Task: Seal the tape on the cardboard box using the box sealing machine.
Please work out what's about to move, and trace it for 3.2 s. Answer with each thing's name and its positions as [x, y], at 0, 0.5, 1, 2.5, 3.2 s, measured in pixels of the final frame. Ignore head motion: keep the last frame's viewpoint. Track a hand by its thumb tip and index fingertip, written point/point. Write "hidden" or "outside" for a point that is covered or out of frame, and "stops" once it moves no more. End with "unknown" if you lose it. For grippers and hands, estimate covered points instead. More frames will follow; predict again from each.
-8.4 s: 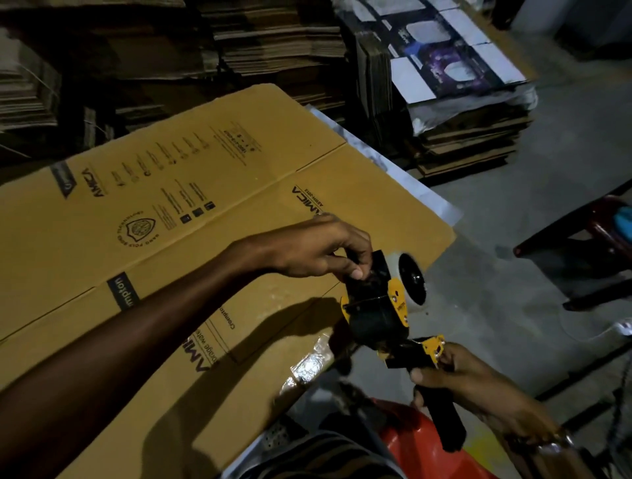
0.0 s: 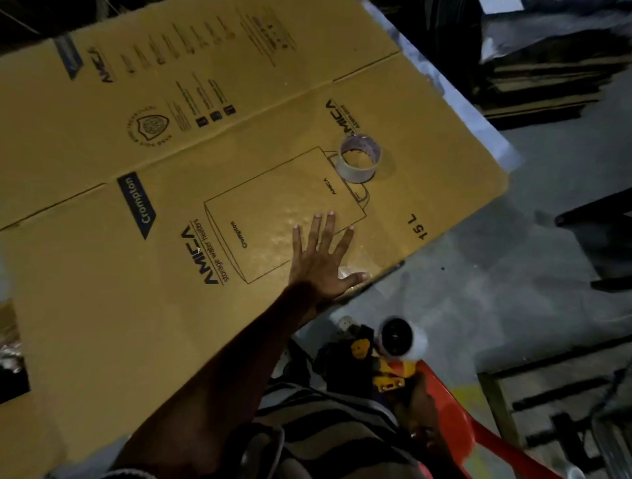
yellow and black tape dispenser: hidden hidden [385, 298] [268, 121] [261, 128]

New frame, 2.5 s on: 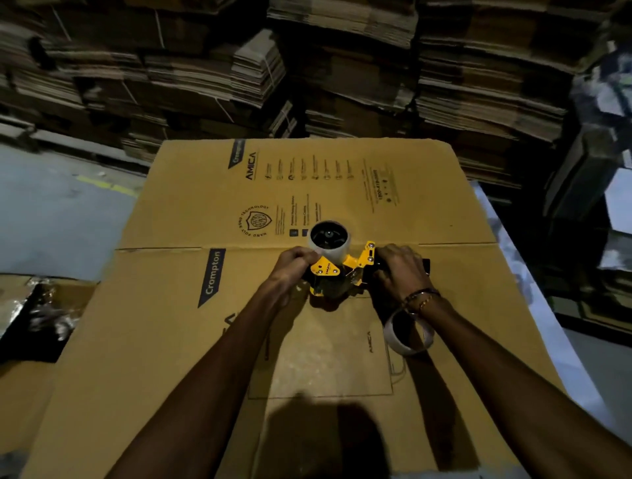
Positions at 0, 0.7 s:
right hand: [381, 273]/[375, 255] [370, 268]/[362, 249]

